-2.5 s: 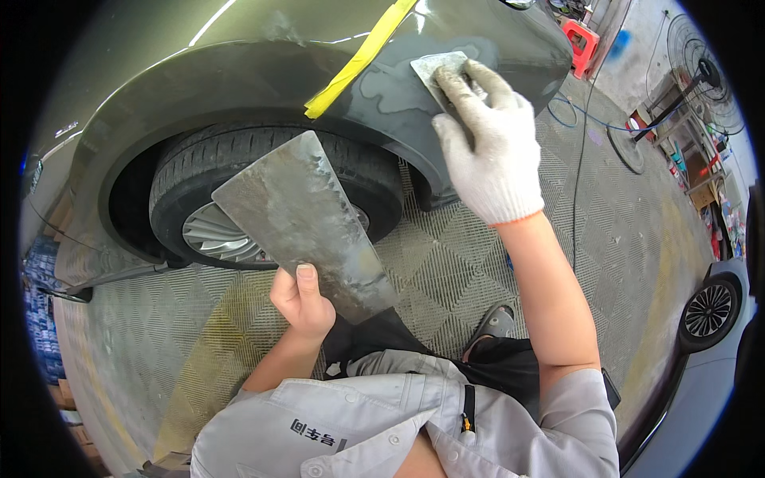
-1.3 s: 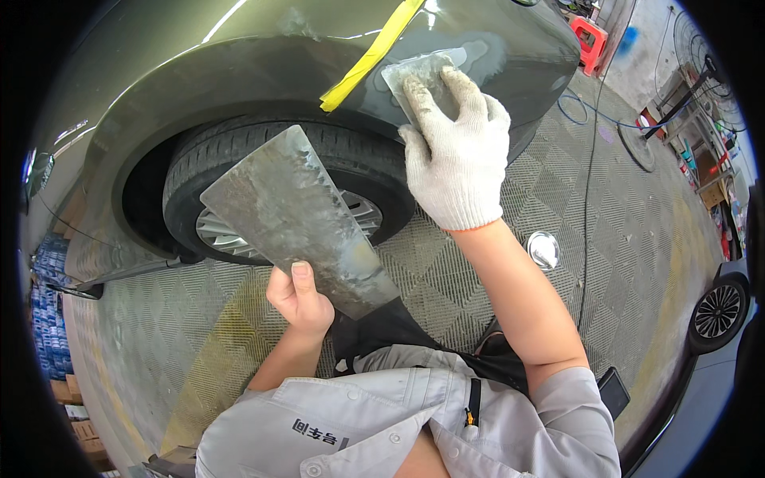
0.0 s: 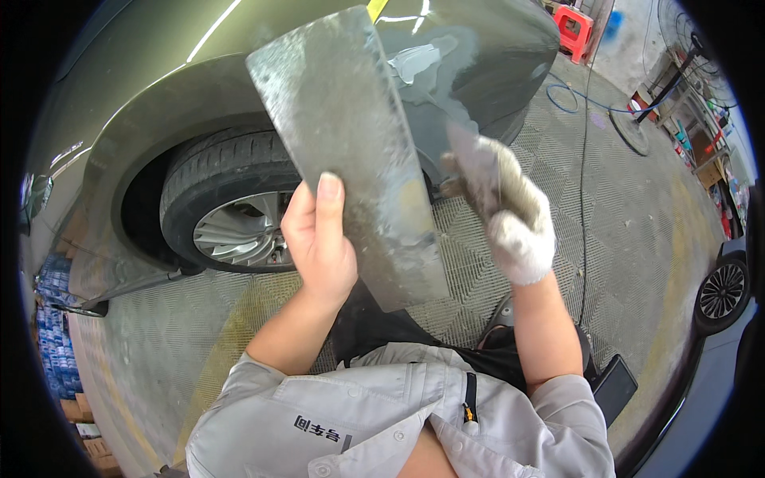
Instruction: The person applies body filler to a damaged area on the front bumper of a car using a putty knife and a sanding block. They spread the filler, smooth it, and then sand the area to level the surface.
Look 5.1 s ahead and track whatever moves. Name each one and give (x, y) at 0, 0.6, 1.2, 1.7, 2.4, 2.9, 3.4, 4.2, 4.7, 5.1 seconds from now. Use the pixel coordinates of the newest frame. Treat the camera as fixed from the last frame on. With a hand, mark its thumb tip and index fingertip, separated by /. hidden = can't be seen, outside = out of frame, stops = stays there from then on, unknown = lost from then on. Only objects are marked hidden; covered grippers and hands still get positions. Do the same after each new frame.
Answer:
large rectangular metal spreader: (353, 155) (415, 133) (411, 96) (407, 66) (402, 67) (373, 77) (361, 109) (382, 63) (371, 65) (364, 70)
small metal putty knife: (476, 167) (459, 267) (453, 292) stops
left hand: (322, 188)/(343, 169) (389, 154)/(384, 153) (446, 201)/(442, 187) (349, 36)/(407, 32) (368, 54)/(419, 43) (341, 74)/(385, 54) (325, 113)/(366, 84) (349, 66)/(388, 43) (325, 71)/(385, 48) (336, 73)/(372, 48)
right hand: (486, 226)/(462, 155) (466, 266)/(466, 270) (480, 222)/(481, 169) (462, 105)/(447, 66) (452, 108)/(436, 71) (431, 113)/(419, 72) (409, 146)/(401, 100) (441, 97)/(422, 62) (442, 95)/(421, 61) (428, 102)/(414, 61)

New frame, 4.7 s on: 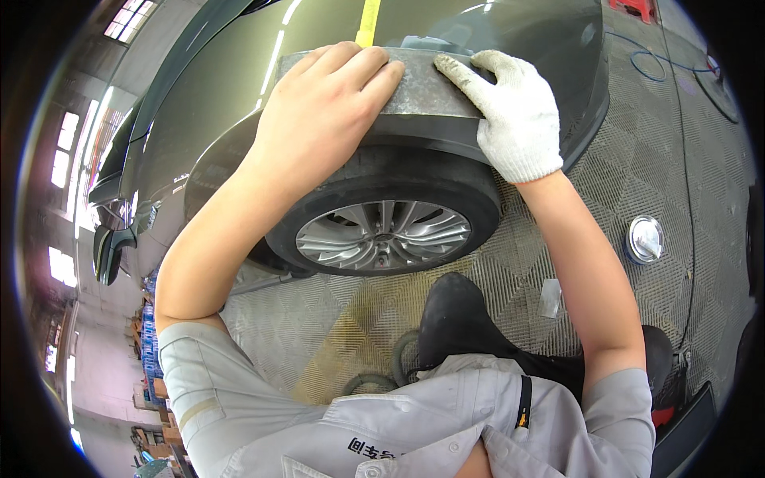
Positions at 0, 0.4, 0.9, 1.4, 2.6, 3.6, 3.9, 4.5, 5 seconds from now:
large rectangular metal spreader: (394, 81) (389, 87) (401, 119) (405, 150) (413, 118) (416, 52) (400, 76) (402, 136) (407, 197)
left hand: (352, 100)/(394, 63) (360, 99)/(382, 68) (362, 135)/(383, 102) (361, 167)/(387, 136) (375, 133)/(399, 99) (388, 76)/(408, 30) (335, 81)/(399, 53) (360, 149)/(384, 118) (372, 218)/(393, 180)
right hand: (482, 90)/(445, 61) (472, 99)/(437, 64) (462, 131)/(431, 97) (457, 160)/(429, 132) (473, 131)/(444, 96) (502, 67)/(452, 30) (487, 92)/(446, 52) (456, 145)/(430, 114) (467, 224)/(442, 203)

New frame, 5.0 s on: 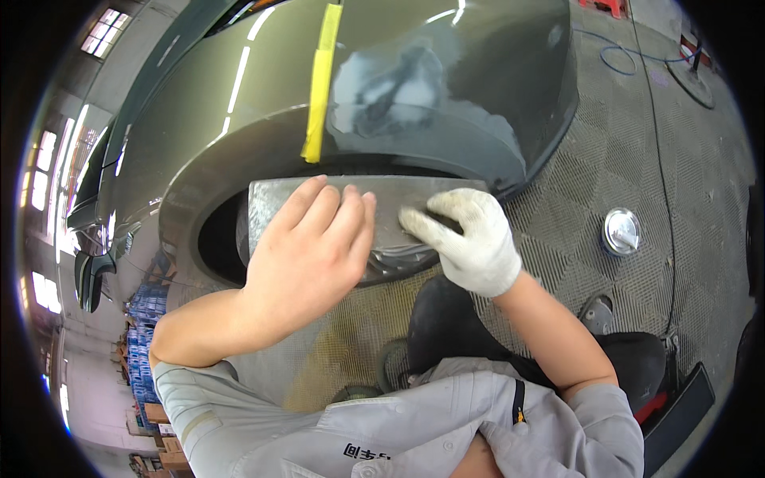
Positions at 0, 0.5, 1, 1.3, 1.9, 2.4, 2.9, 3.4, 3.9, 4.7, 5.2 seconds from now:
large rectangular metal spreader: (373, 215) (389, 253) (257, 256) (265, 260) (290, 217) (260, 246) (258, 248) (260, 249) (258, 252) (252, 266) (230, 253)
small metal putty knife: hidden (528, 296) (528, 296) (534, 289) (484, 284) (422, 66) (383, 60) (391, 45) (388, 87) (384, 169) (426, 219)
left hand: (339, 238)/(357, 199) (341, 310)/(344, 299) (317, 306)/(312, 293) (327, 300)/(309, 282) (355, 284)/(330, 249) (331, 303)/(303, 271) (321, 306)/(298, 277) (321, 305)/(299, 279) (319, 308)/(299, 282) (311, 311)/(285, 278) (272, 296)/(251, 255)
right hand: (435, 236)/(408, 218) (539, 285)/(552, 292) (520, 302)/(542, 297) (529, 291)/(531, 285) (478, 333)/(466, 283) (425, 108)/(416, 44) (390, 84)/(379, 43) (404, 69)/(395, 24) (391, 115)/(389, 66) (383, 200)/(373, 150) (435, 268)/(404, 211)

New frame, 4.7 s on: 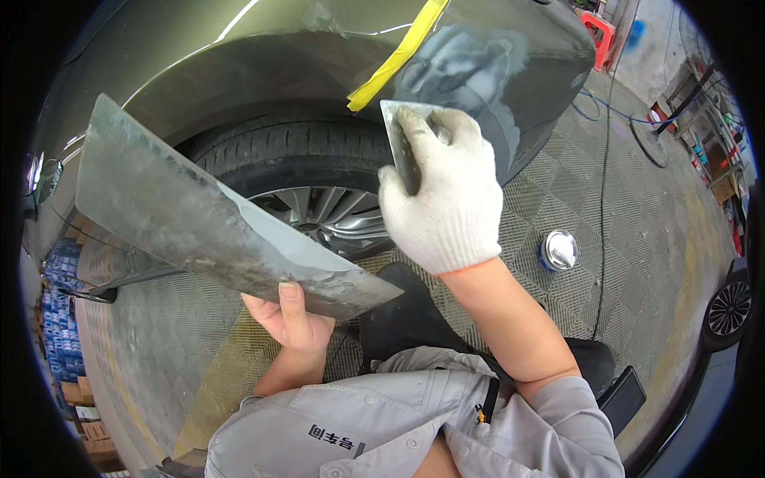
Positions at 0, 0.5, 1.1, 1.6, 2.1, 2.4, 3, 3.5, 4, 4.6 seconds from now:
large rectangular metal spreader: (215, 225) (199, 200) (187, 229) (190, 234) (198, 204) (204, 206) (197, 215) (202, 210) (210, 206) (206, 212)
small metal putty knife: (409, 141) (433, 204) (447, 77) (386, 148) (433, 193) (468, 55) (459, 45) (467, 45) (459, 66) (424, 174)
left hand: (289, 294)/(257, 247) (254, 270)/(227, 208) (241, 282)/(214, 237) (247, 286)/(217, 243) (258, 281)/(232, 222) (254, 276)/(231, 228) (255, 284)/(229, 238) (263, 279)/(233, 238) (273, 282)/(247, 235) (269, 287)/(242, 239)
right hand: (401, 174)/(410, 117) (447, 256)/(434, 190) (430, 101)/(455, 62) (376, 185)/(394, 129) (457, 239)/(433, 180) (473, 83)/(474, 40) (469, 66)/(463, 30) (480, 69)/(474, 31) (471, 94)/(461, 51) (431, 233)/(418, 144)

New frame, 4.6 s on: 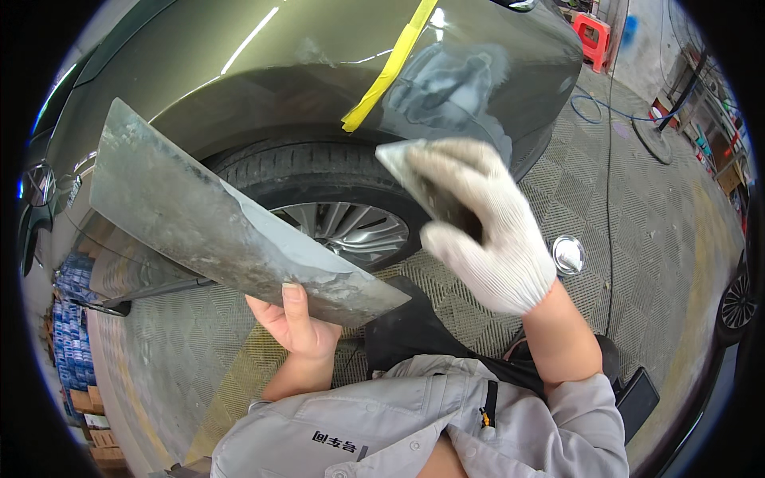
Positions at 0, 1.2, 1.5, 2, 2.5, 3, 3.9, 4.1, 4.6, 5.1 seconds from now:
large rectangular metal spreader: (227, 225) (527, 210) (509, 186) (421, 144) (263, 160) (253, 184) (236, 194) (235, 196) (233, 195) (224, 204)
small metal putty knife: (426, 185) (586, 239) (567, 262) (539, 236) (506, 147) (464, 85) (424, 113) (413, 130) (482, 80) (432, 102)
left hand: (287, 293)/(261, 249) (480, 278)/(488, 253) (483, 253)/(496, 228) (423, 197)/(432, 171) (277, 226)/(281, 195) (279, 261)/(279, 228) (268, 273)/(263, 237) (266, 281)/(259, 244) (266, 280)/(260, 239) (255, 286)/(247, 247)
right hand: (433, 238)/(418, 158) (589, 244)/(584, 221) (543, 309)/(561, 239) (513, 273)/(530, 225) (523, 164)/(502, 125) (456, 107)/(468, 75) (408, 140)/(438, 88) (394, 163)/(424, 102) (480, 101)/(488, 68) (413, 125)/(440, 76)

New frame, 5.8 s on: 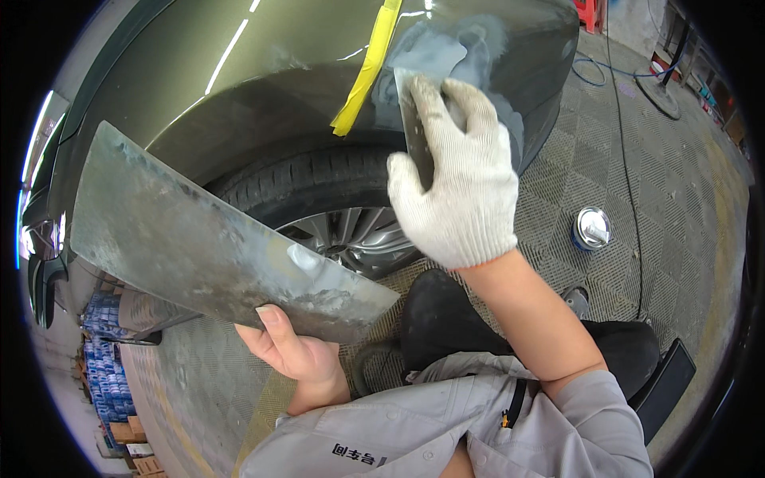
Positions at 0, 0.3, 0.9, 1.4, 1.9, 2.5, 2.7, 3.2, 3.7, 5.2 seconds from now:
large rectangular metal spreader: (215, 244) (207, 251) (205, 256) (200, 251) (202, 251) (202, 248) (202, 250) (208, 243) (210, 243) (219, 217)
small metal putty knife: (416, 122) (391, 122) (393, 135) (422, 69) (406, 128) (417, 94) (392, 134) (474, 48) (428, 115) (466, 58)
left hand: (260, 319)/(240, 277) (248, 321)/(229, 283) (245, 324)/(227, 288) (250, 324)/(235, 286) (248, 325)/(232, 288) (248, 321)/(234, 283) (251, 325)/(235, 286) (257, 316)/(240, 280) (255, 319)/(239, 281) (224, 274)/(214, 224)
right hand: (403, 165)/(416, 90) (377, 163)/(391, 99) (382, 176)/(391, 109) (418, 95)/(428, 53) (410, 157)/(411, 91) (411, 126)/(423, 69) (387, 171)/(395, 101) (481, 72)/(487, 48) (421, 146)/(437, 93) (462, 82)/(474, 55)

